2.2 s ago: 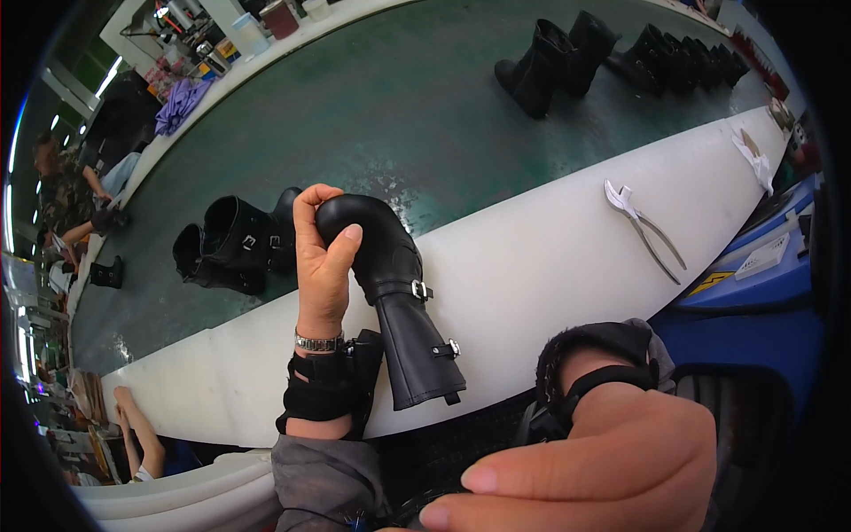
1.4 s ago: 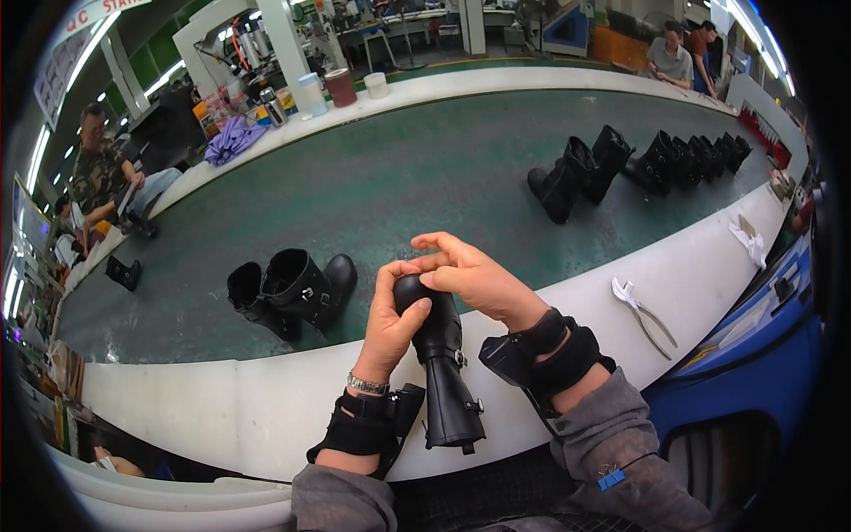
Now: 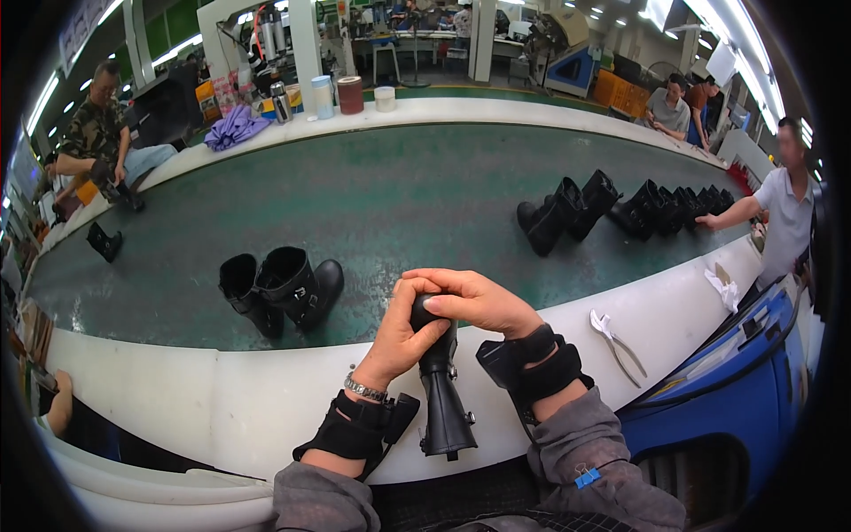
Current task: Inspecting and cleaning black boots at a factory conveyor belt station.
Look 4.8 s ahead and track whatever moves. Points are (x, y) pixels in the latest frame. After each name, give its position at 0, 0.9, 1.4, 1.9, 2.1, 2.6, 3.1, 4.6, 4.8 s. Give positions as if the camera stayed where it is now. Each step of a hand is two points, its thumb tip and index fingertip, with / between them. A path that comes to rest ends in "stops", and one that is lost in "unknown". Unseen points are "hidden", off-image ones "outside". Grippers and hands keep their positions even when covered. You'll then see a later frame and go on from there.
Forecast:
black boot with buckles: (439, 370) (441, 370) (431, 371) (442, 366) (441, 368) (439, 364) (441, 368) (431, 360) (421, 361)
left hand: (446, 321)/(434, 290) (446, 323)/(435, 292) (435, 323)/(422, 290) (445, 316)/(430, 284) (447, 317)/(430, 286) (443, 313)/(426, 284) (449, 318)/(434, 289) (421, 303)/(409, 273) (409, 300)/(397, 269)
right hand: (430, 303)/(407, 279) (728, 434)/(602, 387) (701, 401)/(595, 276) (444, 281)/(427, 280) (434, 288)/(423, 287) (433, 304)/(421, 285) (437, 304)/(432, 292) (513, 326)/(526, 298) (598, 349)/(604, 335)

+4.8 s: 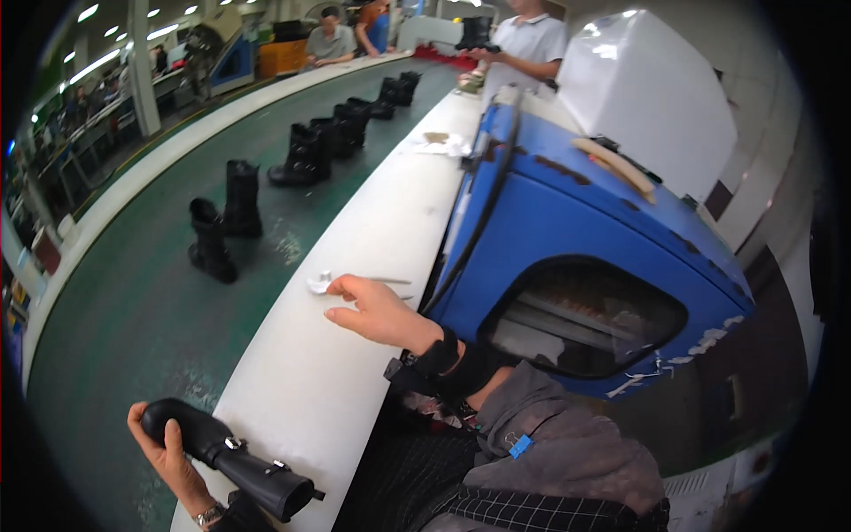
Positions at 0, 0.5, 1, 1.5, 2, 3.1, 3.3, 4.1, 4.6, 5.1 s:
tan rubber cleaning block: (616, 164) (616, 164) (629, 148) (601, 140) (369, 275) (172, 405) (174, 410) (181, 419) (164, 404) (177, 391)
left hand: (168, 419)/(143, 402) (172, 415)/(152, 396) (166, 408)/(145, 388) (185, 407)/(161, 390) (188, 415)/(162, 395) (188, 413)/(160, 397) (187, 417)/(158, 402) (182, 417)/(156, 401) (195, 418)/(167, 398) (192, 417)/(162, 401)
right hand: (333, 314)/(334, 294) (630, 188)/(637, 164) (654, 150)/(649, 154) (612, 153)/(604, 142) (350, 305)/(332, 279) (164, 413)/(168, 407) (168, 417)/(172, 409) (185, 423)/(187, 414) (163, 410)/(170, 403) (178, 401)/(184, 391)

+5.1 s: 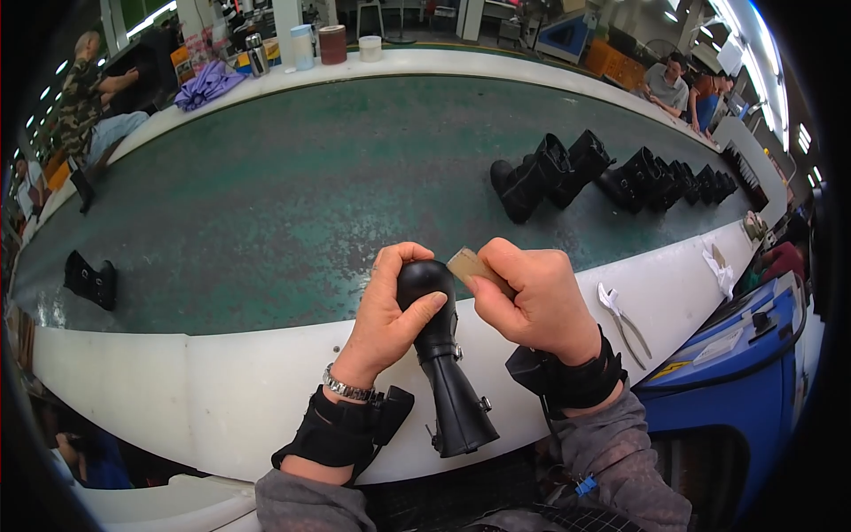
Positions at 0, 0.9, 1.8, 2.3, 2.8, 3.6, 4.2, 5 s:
tan rubber cleaning block: (475, 270) (480, 261) (467, 274) (435, 275) (436, 273) (458, 286) (463, 295) (450, 270)
right hand: (476, 282)/(496, 282) (481, 275)/(503, 275) (475, 283)/(487, 278) (445, 290)/(453, 279) (443, 284)/(457, 280) (467, 293)/(481, 287) (474, 294)/(490, 294) (457, 283)/(474, 283)

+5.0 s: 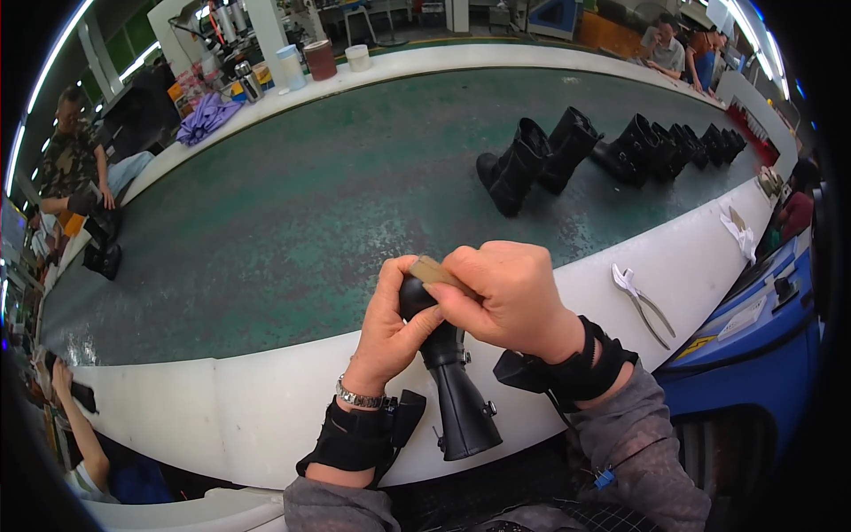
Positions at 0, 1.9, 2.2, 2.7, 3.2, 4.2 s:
tan rubber cleaning block: (435, 274) (435, 281) (432, 282) (418, 279) stops
left hand: (445, 307)/(427, 268) (437, 304)/(418, 262) (434, 298)/(413, 257) (444, 301)/(417, 259) stops
right hand: (443, 286)/(461, 284) (451, 293)/(461, 291) (443, 291)/(457, 287) (426, 291)/(439, 285) (424, 294)/(441, 286) (424, 295)/(443, 292)

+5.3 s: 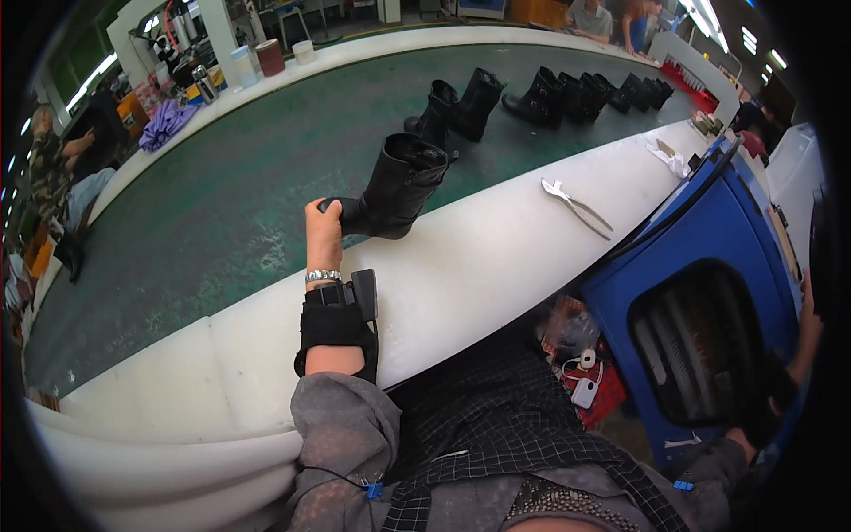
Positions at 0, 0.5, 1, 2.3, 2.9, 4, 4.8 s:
black boot with buckles: (391, 193) (385, 160) (387, 159) (292, 157) (290, 149) stops
black boot with pale underside: (432, 114) (432, 114) (432, 114) (432, 114) (441, 104) (436, 209) (477, 175)
left hand: (325, 155)/(309, 151) (334, 170)/(331, 176) (335, 169)/(327, 176) (300, 151)/(247, 145) (363, 158)/(364, 156) (439, 164)/(416, 127) (402, 119)/(381, 94)
right hand: (744, 331)/(741, 328) (765, 281)/(769, 278) (739, 252)/(740, 242) (437, 132)/(447, 128) (450, 98)/(438, 106) (432, 226)/(449, 163) (517, 203)/(456, 162)

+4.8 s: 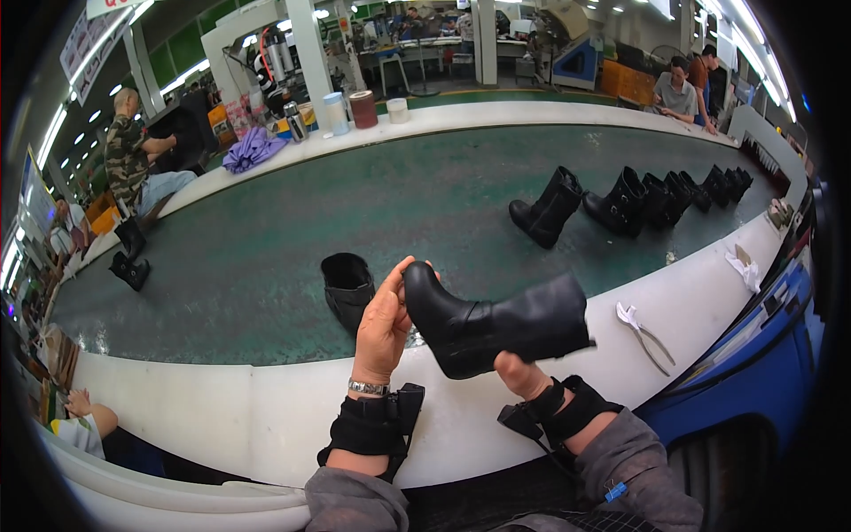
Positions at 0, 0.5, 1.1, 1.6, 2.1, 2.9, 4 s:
black boot with pale underside: (489, 323) (487, 311) (479, 316) (488, 321) (483, 322) (500, 309) (465, 337)
left hand: (398, 293)/(406, 258) (431, 304)/(427, 279) (419, 300)/(423, 287) (438, 310)/(445, 289) (434, 314)/(448, 295) (417, 303)/(420, 294) (398, 293)/(406, 287)
right hand: (502, 358)/(472, 311) (535, 292)/(480, 308) (528, 294)/(477, 311) (526, 294)/(473, 311) (522, 297)/(473, 312) (528, 300)/(492, 305) (491, 353)/(490, 303)

